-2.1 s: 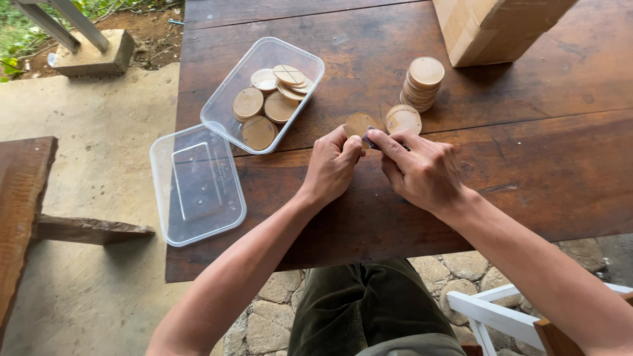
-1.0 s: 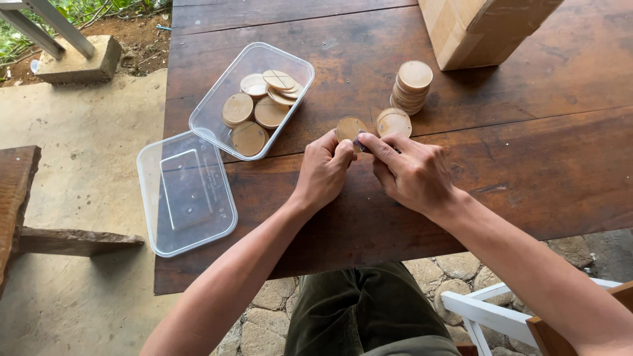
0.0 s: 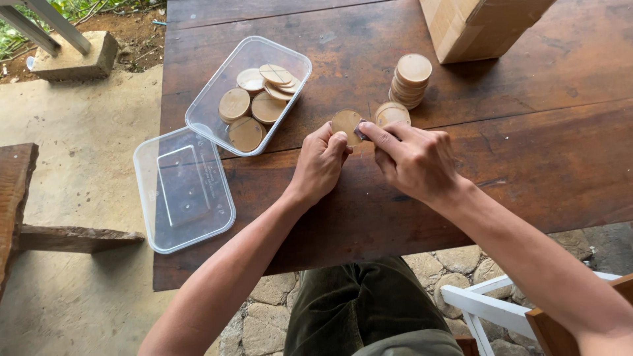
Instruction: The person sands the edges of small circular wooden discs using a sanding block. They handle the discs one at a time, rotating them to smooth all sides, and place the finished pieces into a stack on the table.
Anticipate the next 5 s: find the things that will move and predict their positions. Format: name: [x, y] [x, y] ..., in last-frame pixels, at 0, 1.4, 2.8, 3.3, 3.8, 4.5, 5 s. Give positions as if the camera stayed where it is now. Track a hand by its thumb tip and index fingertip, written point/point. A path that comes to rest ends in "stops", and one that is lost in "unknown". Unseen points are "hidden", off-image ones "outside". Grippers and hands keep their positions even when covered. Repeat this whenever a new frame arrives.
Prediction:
folded maroon sandpaper: [362, 133] [362, 134] [363, 134] [361, 135] [360, 136] [363, 148] [359, 153]
round wooden disc: [347, 128] [356, 138] [357, 138] [361, 143] [360, 144] [355, 139] [355, 138]
left hand: [348, 134]/[354, 150] [350, 142]/[351, 158] [354, 142]/[353, 157] [356, 146]/[354, 163] [355, 146]/[352, 162] [348, 143]/[348, 160] [348, 141]/[349, 158]
right hand: [377, 140]/[360, 126] [379, 141]/[358, 127] [379, 141]/[358, 130] [379, 141]/[356, 129] [378, 140]/[354, 126] [378, 157]/[356, 144] [374, 160]/[354, 151]

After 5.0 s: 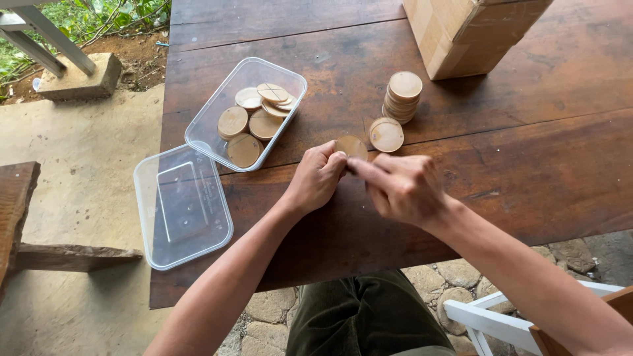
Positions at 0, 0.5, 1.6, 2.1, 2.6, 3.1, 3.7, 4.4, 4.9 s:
folded maroon sandpaper: [353, 167] [354, 159] [358, 149] [359, 148] [356, 149] [356, 147] [356, 147] [355, 153] [360, 146]
round wooden disc: [350, 152] [350, 154] [347, 151] [345, 151] [344, 147] [348, 150] [353, 157] [355, 164] [353, 154]
left hand: [343, 155]/[344, 172] [345, 157]/[345, 172] [342, 152]/[342, 169] [340, 151]/[342, 167] [340, 151]/[342, 167] [344, 153]/[346, 170] [349, 160]/[344, 177] [356, 165]/[351, 180] [347, 156]/[346, 172]
right hand: [368, 174]/[348, 165] [371, 167]/[347, 154] [375, 156]/[353, 143] [374, 155]/[355, 142] [371, 158]/[353, 145] [371, 154]/[351, 142] [369, 156]/[351, 145] [372, 160]/[349, 150] [374, 154]/[355, 141]

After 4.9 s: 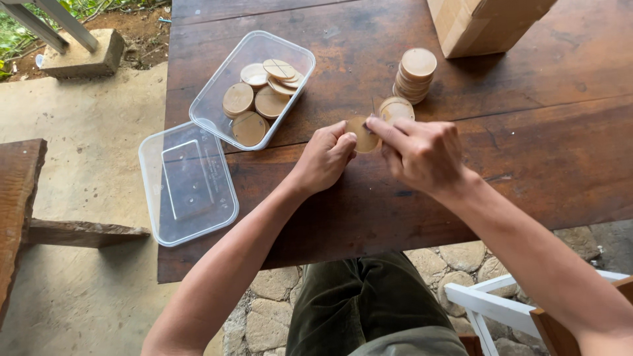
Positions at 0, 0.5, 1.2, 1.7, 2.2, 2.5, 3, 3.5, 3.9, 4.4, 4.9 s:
folded maroon sandpaper: [370, 126] [371, 129] [365, 137] [399, 115] [446, 83] [437, 91] [429, 98] [419, 107] [417, 108] [417, 108] [430, 107]
round wooden disc: [362, 134] [359, 134] [356, 128] [362, 129] [415, 93] [408, 114] [404, 110] stops
round wooden disc with a dark line: [249, 129] [249, 129] [249, 129] [249, 129] [249, 129] [249, 129] [249, 129] [249, 129] [249, 129] [252, 129] [305, 106]
left hand: [355, 136]/[354, 152] [354, 135]/[354, 151] [350, 130]/[352, 147] [354, 132]/[355, 150] [367, 138]/[370, 129] [376, 151]/[377, 130] [380, 168]/[386, 123] [313, 107]/[325, 84] [255, 129]/[226, 107] [263, 129]/[233, 110] [307, 103]/[305, 93]
right hand: [384, 134]/[365, 120] [384, 138]/[364, 124] [381, 147]/[361, 135] [387, 120]/[389, 105] [425, 89]/[436, 85] [416, 101]/[428, 93] [407, 107]/[420, 93] [395, 127]/[412, 94] [393, 127]/[410, 96] [392, 127]/[409, 95] [394, 116]/[414, 91]

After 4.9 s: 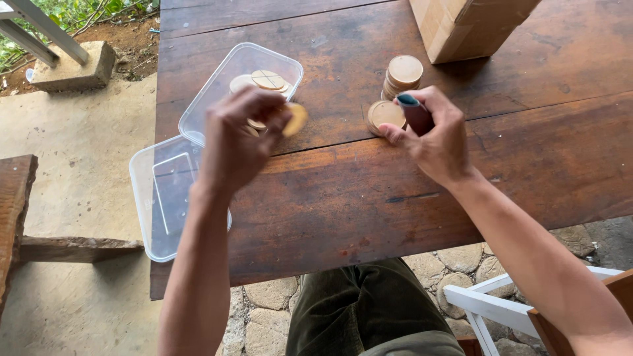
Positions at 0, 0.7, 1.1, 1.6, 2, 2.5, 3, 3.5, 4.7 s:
folded maroon sandpaper: [415, 114] [399, 123] [404, 116] [395, 122] [359, 137] [355, 146] [349, 161] [349, 143] [348, 137]
round wooden disc with a dark line: [291, 119] [356, 144] [360, 123] [357, 125] [339, 135] [338, 137] [338, 138] [338, 132] [341, 137]
left hand: [294, 114]/[291, 105] [348, 132]/[349, 128] [358, 145]/[360, 151] [353, 143]/[356, 148] [334, 142]/[340, 151] [329, 142]/[337, 149] [329, 143]/[334, 152] stops
right hand: [381, 123]/[399, 99] [371, 133]/[371, 130] [372, 122]/[377, 111] [369, 132]/[379, 117] [366, 150]/[357, 130] [365, 150]/[357, 148] [360, 166]/[348, 164] [358, 153]/[349, 147] [371, 146]/[352, 138]

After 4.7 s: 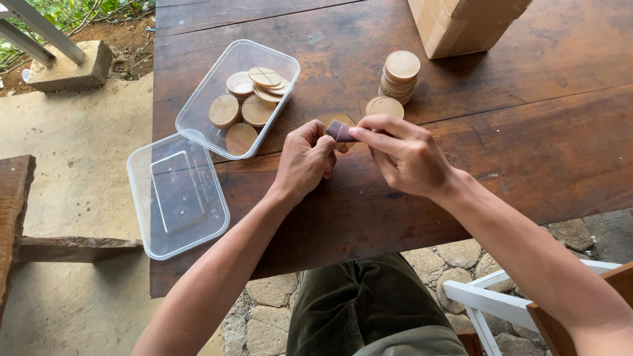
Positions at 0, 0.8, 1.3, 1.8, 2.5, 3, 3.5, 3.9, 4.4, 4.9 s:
folded maroon sandpaper: [346, 133] [352, 125] [356, 119] [351, 134] [358, 125] [359, 123] [395, 109] [387, 124] [367, 142] [351, 136]
round wooden disc with a dark line: [339, 133] [338, 132] [339, 132] [337, 131] [339, 130] [340, 130] [337, 123] [336, 125] [333, 123] [331, 122]
left hand: [331, 142]/[336, 148] [330, 140]/[336, 148] [329, 140]/[335, 147] [328, 141]/[334, 147] [330, 140]/[337, 147] [330, 139]/[340, 145] [326, 134]/[338, 140] [327, 136]/[337, 141] [322, 134]/[330, 139] [319, 134]/[328, 136]
right hand: [370, 141]/[351, 133] [367, 136]/[352, 132] [377, 125]/[359, 122] [374, 138]/[356, 139] [369, 135]/[358, 119] [368, 132]/[368, 95] [396, 114]/[410, 90] [372, 125]/[393, 127] [365, 142]/[356, 123] [372, 148]/[353, 130]

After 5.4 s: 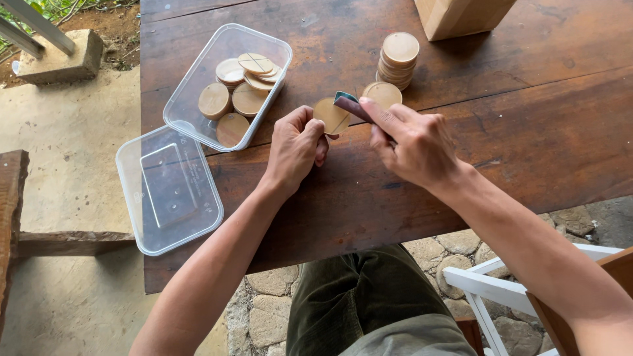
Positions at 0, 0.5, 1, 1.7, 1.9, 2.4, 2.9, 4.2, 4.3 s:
folded maroon sandpaper: [356, 108] [350, 109] [342, 121] [352, 121] [349, 129] [355, 113] [338, 133] [357, 130] [358, 130]
right hand: [375, 125]/[360, 101] [371, 129]/[356, 105] [366, 133]/[344, 114] [384, 133]/[359, 121] [381, 141]/[355, 129] [384, 129]/[361, 116] [373, 144]/[345, 134] [376, 127]/[358, 112] [370, 142]/[353, 127]

